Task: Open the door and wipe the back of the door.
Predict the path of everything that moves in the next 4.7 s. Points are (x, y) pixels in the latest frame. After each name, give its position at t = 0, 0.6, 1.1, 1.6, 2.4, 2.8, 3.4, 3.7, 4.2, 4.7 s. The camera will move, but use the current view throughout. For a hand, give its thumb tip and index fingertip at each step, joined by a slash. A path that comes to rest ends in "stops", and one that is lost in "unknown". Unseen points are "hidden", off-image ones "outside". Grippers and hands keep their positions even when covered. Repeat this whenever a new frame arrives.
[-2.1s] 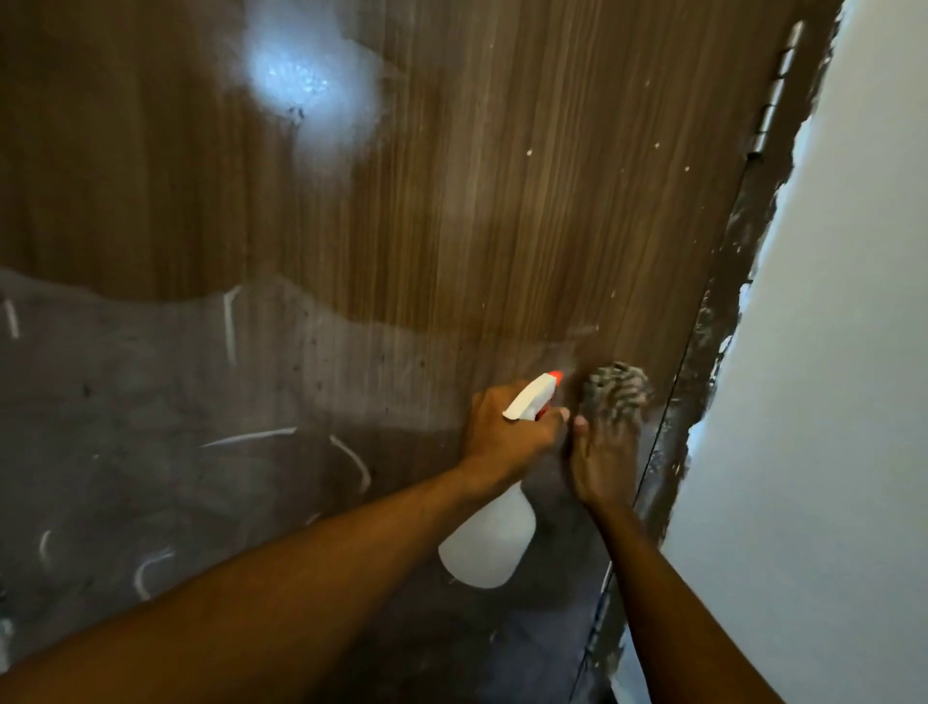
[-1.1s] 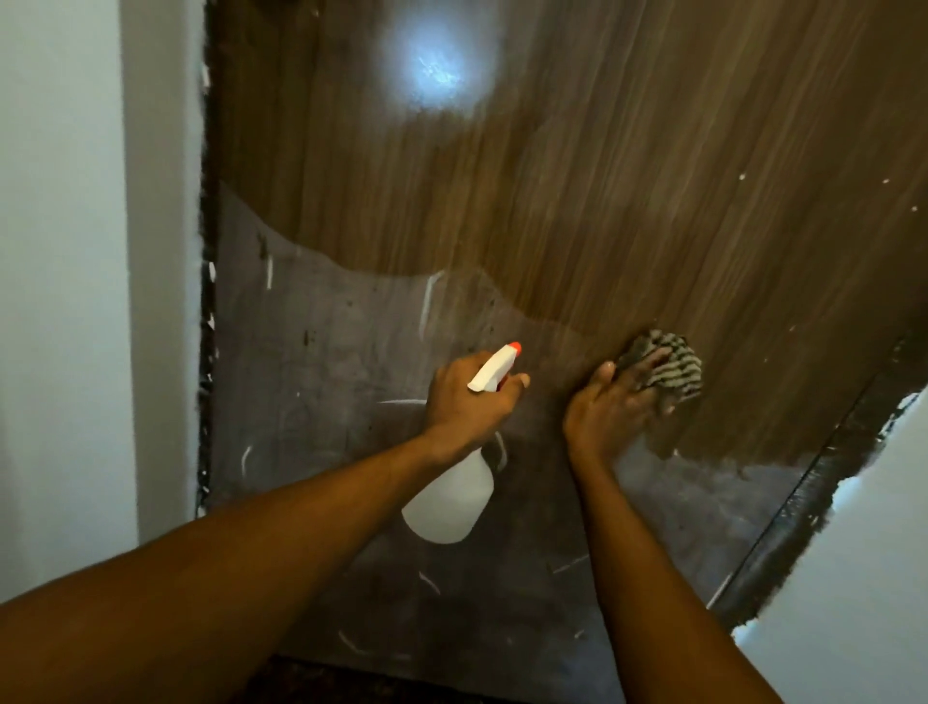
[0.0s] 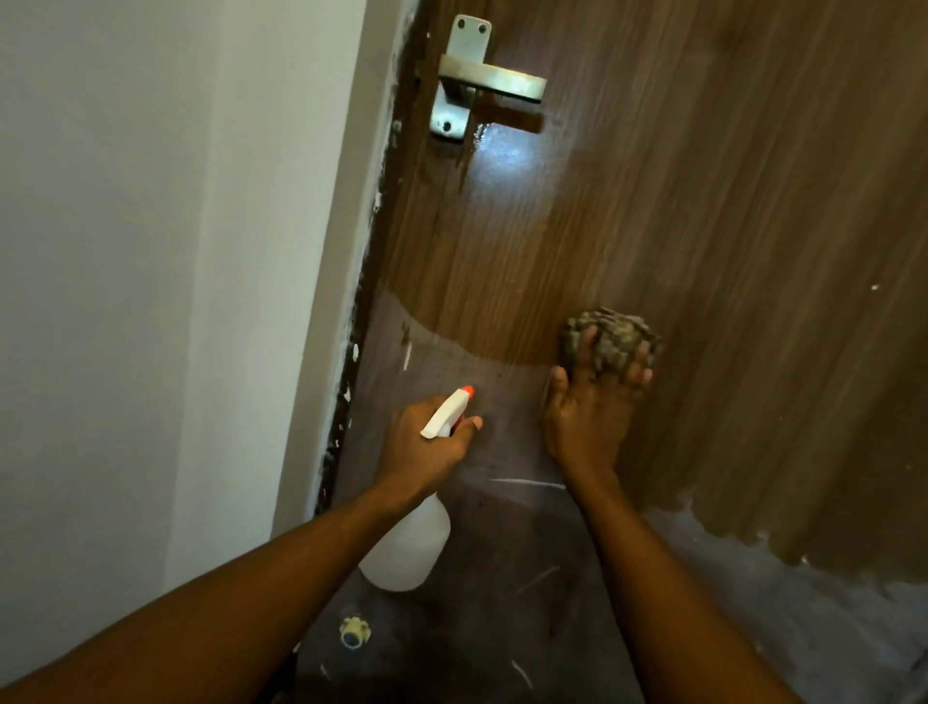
white spray bottle with orange nozzle: (413, 511) (345, 493) (294, 490) (318, 527) (406, 590) (490, 624) (554, 639) (549, 639) (588, 671) outside
striped cleaning cloth: (610, 343) (466, 315) (396, 278) (433, 376) (503, 408) (712, 497) (736, 499) (519, 511) (842, 554) (687, 589)
left hand: (478, 413)/(459, 394) (405, 389)/(386, 369) (349, 382)/(331, 370) (380, 436)/(366, 417) (474, 511)/(467, 490) (559, 550)/(550, 520) (617, 568)/(600, 526) (605, 563)/(584, 517) (657, 602)/(632, 559) (699, 645)/(689, 609)
right hand: (563, 369)/(598, 329) (447, 355)/(453, 309) (386, 316)/(385, 273) (432, 416)/(424, 381) (484, 441)/(494, 405) (666, 504)/(709, 486) (682, 514)/(717, 483) (544, 555)/(526, 525) (782, 547)/(845, 538) (692, 627)/(685, 592)

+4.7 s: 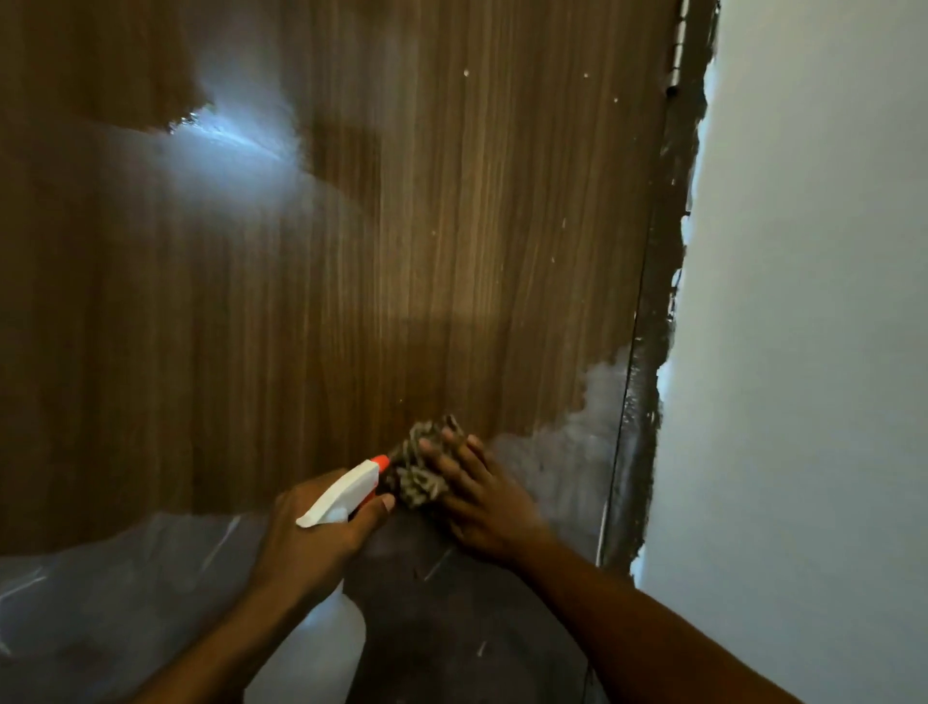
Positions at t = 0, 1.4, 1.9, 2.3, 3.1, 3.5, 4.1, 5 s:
white spray bottle with orange nozzle: (316, 617) (517, 701) outside outside outside outside outside outside
striped cleaning cloth: (425, 463) (615, 524) (575, 541) (474, 595) (376, 485) (337, 572) (268, 607) outside
left hand: (396, 493)/(384, 462) (544, 601)/(515, 584) (485, 633)/(467, 622) (428, 656)/(408, 636) (222, 697)/(204, 686) (123, 693)/outside (23, 678)/(6, 663) outside
right hand: (438, 501)/(422, 467) (581, 544)/(608, 509) (552, 565)/(565, 531) (483, 624)/(469, 592) (357, 526)/(358, 479) (355, 608)/(327, 568) (302, 613)/(259, 593) (6, 695)/outside

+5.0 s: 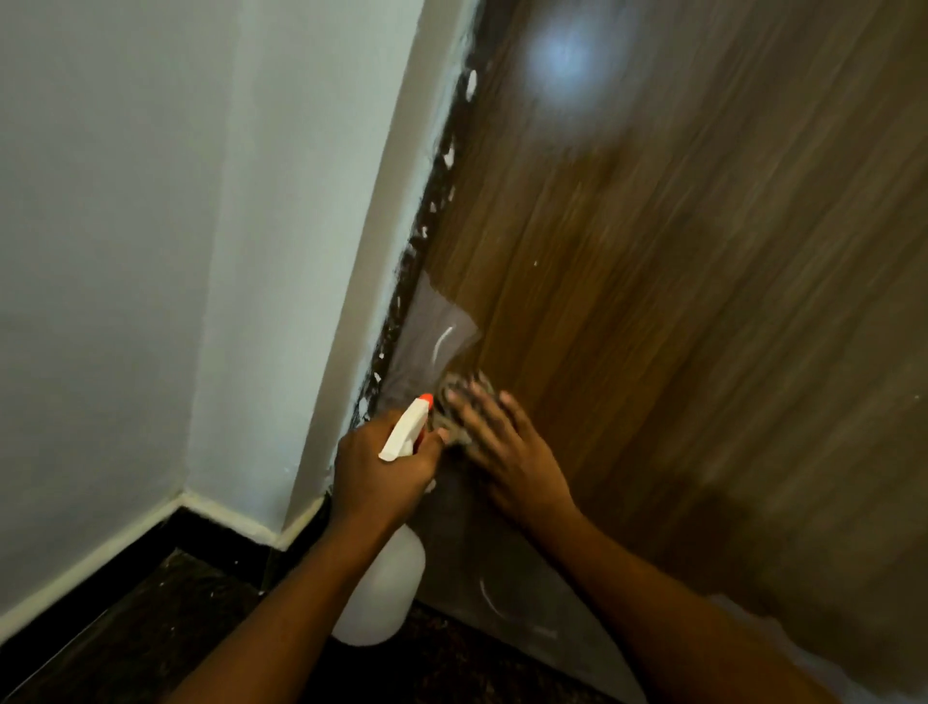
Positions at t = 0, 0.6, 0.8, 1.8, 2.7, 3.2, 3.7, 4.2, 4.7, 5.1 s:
white spray bottle with orange nozzle: (384, 544) (317, 563) (304, 580) (310, 683) (344, 698) (396, 698) (415, 674) (464, 696) (494, 684) outside
striped cleaning cloth: (461, 408) (381, 407) (453, 415) (397, 431) (439, 518) (494, 527) (473, 484) (556, 543) (554, 515) (603, 559)
left hand: (444, 429)/(428, 419) (380, 438)/(361, 428) (371, 455)/(348, 448) (370, 554)/(351, 560) (406, 574)/(396, 570) (450, 574)/(438, 566) (440, 556)/(429, 554) (493, 574)/(483, 576) (526, 580)/(513, 565) (625, 638)/(630, 635)
right hand: (476, 460)/(451, 415) (411, 457)/(380, 418) (485, 453)/(462, 422) (400, 474)/(388, 451) (462, 545)/(439, 517) (516, 561)/(493, 536) (482, 518)/(466, 491) (578, 589)/(555, 556) (560, 561)/(550, 527) (589, 600)/(597, 560)

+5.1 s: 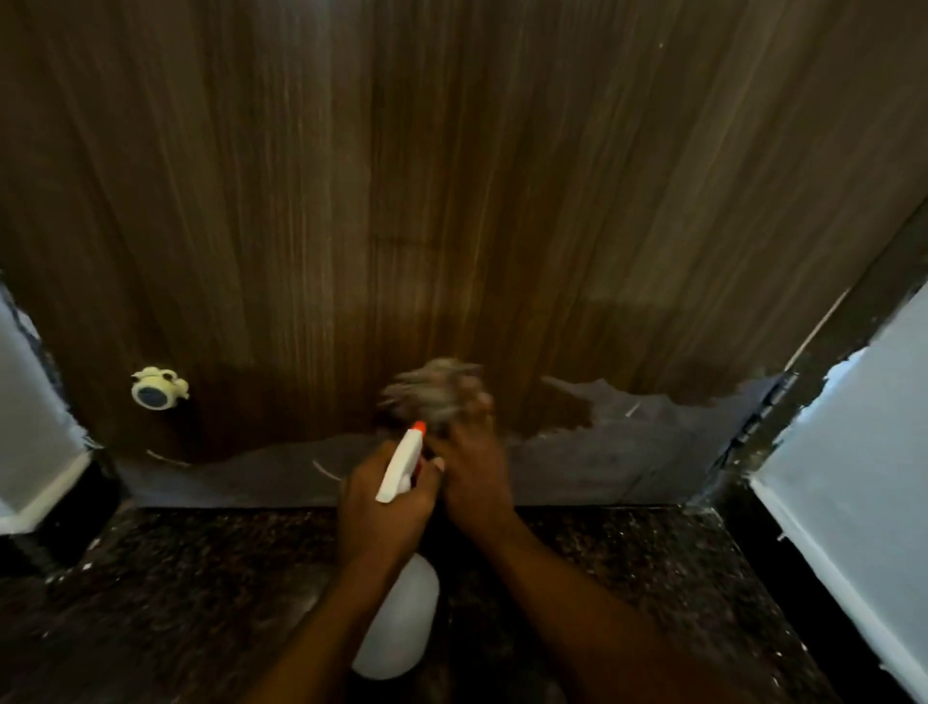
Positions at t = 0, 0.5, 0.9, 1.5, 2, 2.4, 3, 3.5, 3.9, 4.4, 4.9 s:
white spray bottle with orange nozzle: (394, 573) (426, 579) (486, 559) (537, 560) (566, 584) (620, 601) (597, 624) (601, 653) (607, 631) (570, 647) (504, 627)
striped cleaning cloth: (432, 392) (676, 406) (639, 380) (750, 418) (728, 439) (706, 471) (685, 507) (721, 479) (672, 396) (561, 518) (495, 462)
left hand: (439, 459)/(431, 456) (472, 463)/(464, 459) (533, 455)/(526, 450) (578, 464)/(576, 448) (612, 489)/(592, 482) (669, 491)/(634, 472) (646, 528)/(625, 530) (627, 537)/(602, 533) (610, 514)/(598, 530) (566, 517)/(563, 529) (508, 498)/(499, 497)
right hand: (425, 437)/(427, 395) (650, 383)/(688, 401) (594, 392)/(642, 365) (719, 401)/(763, 418) (693, 435)/(738, 434) (674, 471)/(694, 460) (659, 495)/(689, 487) (689, 481)/(740, 459) (687, 429)/(660, 407) (592, 492)/(545, 505) (535, 464)/(494, 445)

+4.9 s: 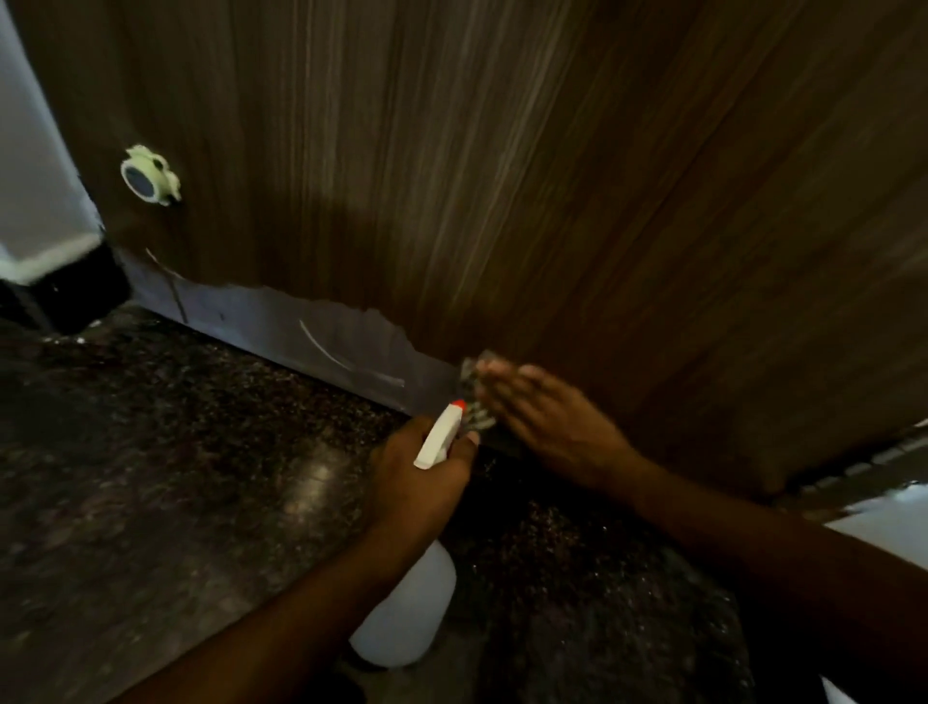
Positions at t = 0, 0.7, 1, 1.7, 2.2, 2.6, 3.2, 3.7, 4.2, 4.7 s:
white spray bottle with orange nozzle: (410, 559) (292, 528) (237, 515) (100, 488) outside outside outside outside outside hidden
striped cleaning cloth: (483, 392) (386, 392) (451, 396) (363, 396) (174, 325) (276, 366) (45, 193) (183, 329) (189, 107) hidden
left hand: (473, 432)/(465, 427) (382, 398)/(371, 387) (333, 387)/(320, 385) (182, 351)/(170, 362) (37, 320)/(34, 321) (32, 300)/(31, 303) (6, 290)/outside (11, 270)/(13, 269) (8, 153)/(4, 162) unknown
right hand: (527, 412)/(488, 373) (422, 420)/(386, 376) (499, 418)/(454, 374) (404, 403)/(356, 364) (209, 339)/(191, 309) (301, 377)/(274, 343) (102, 210)/(53, 157) (211, 348)/(184, 319) (242, 144)/(186, 69) unknown

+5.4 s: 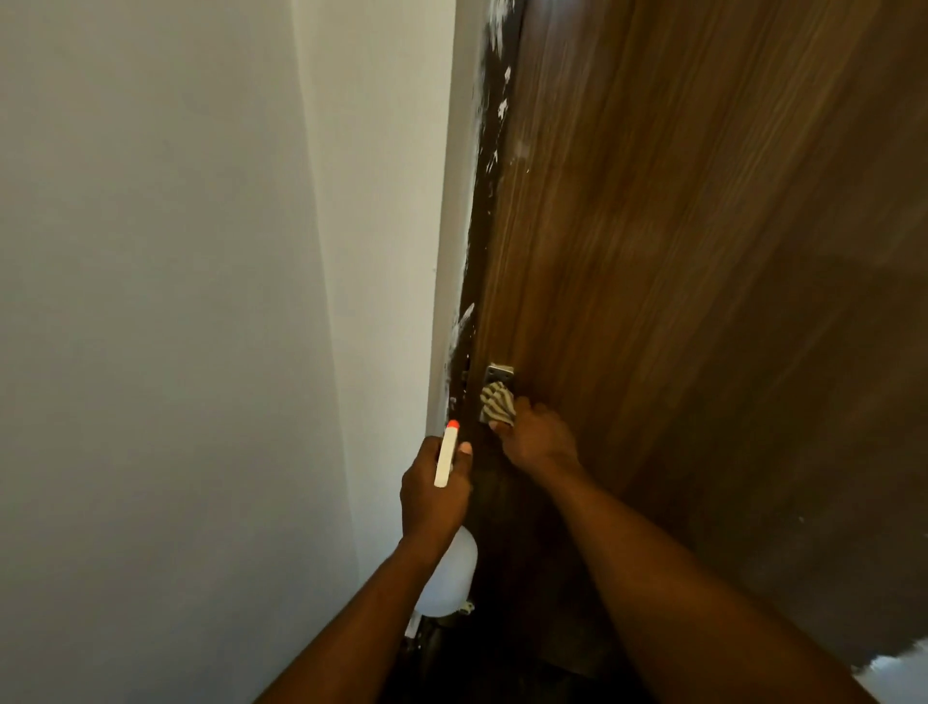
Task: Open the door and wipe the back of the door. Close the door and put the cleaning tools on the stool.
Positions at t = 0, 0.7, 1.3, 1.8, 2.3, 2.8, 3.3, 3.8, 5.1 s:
white spray bottle with orange nozzle: (442, 537) outside outside outside outside outside (777, 578) (753, 434) (798, 448)
striped cleaning cloth: (497, 404) (502, 539) outside hidden hidden hidden outside (813, 526) (797, 526)
brown wooden door: (696, 327) (723, 416) (840, 669) outside outside outside stops
left hand: (466, 444)/(458, 442) (400, 597)/(392, 581) outside unknown
right hand: (496, 419)/(516, 407) (506, 561)/(529, 542) outside unknown

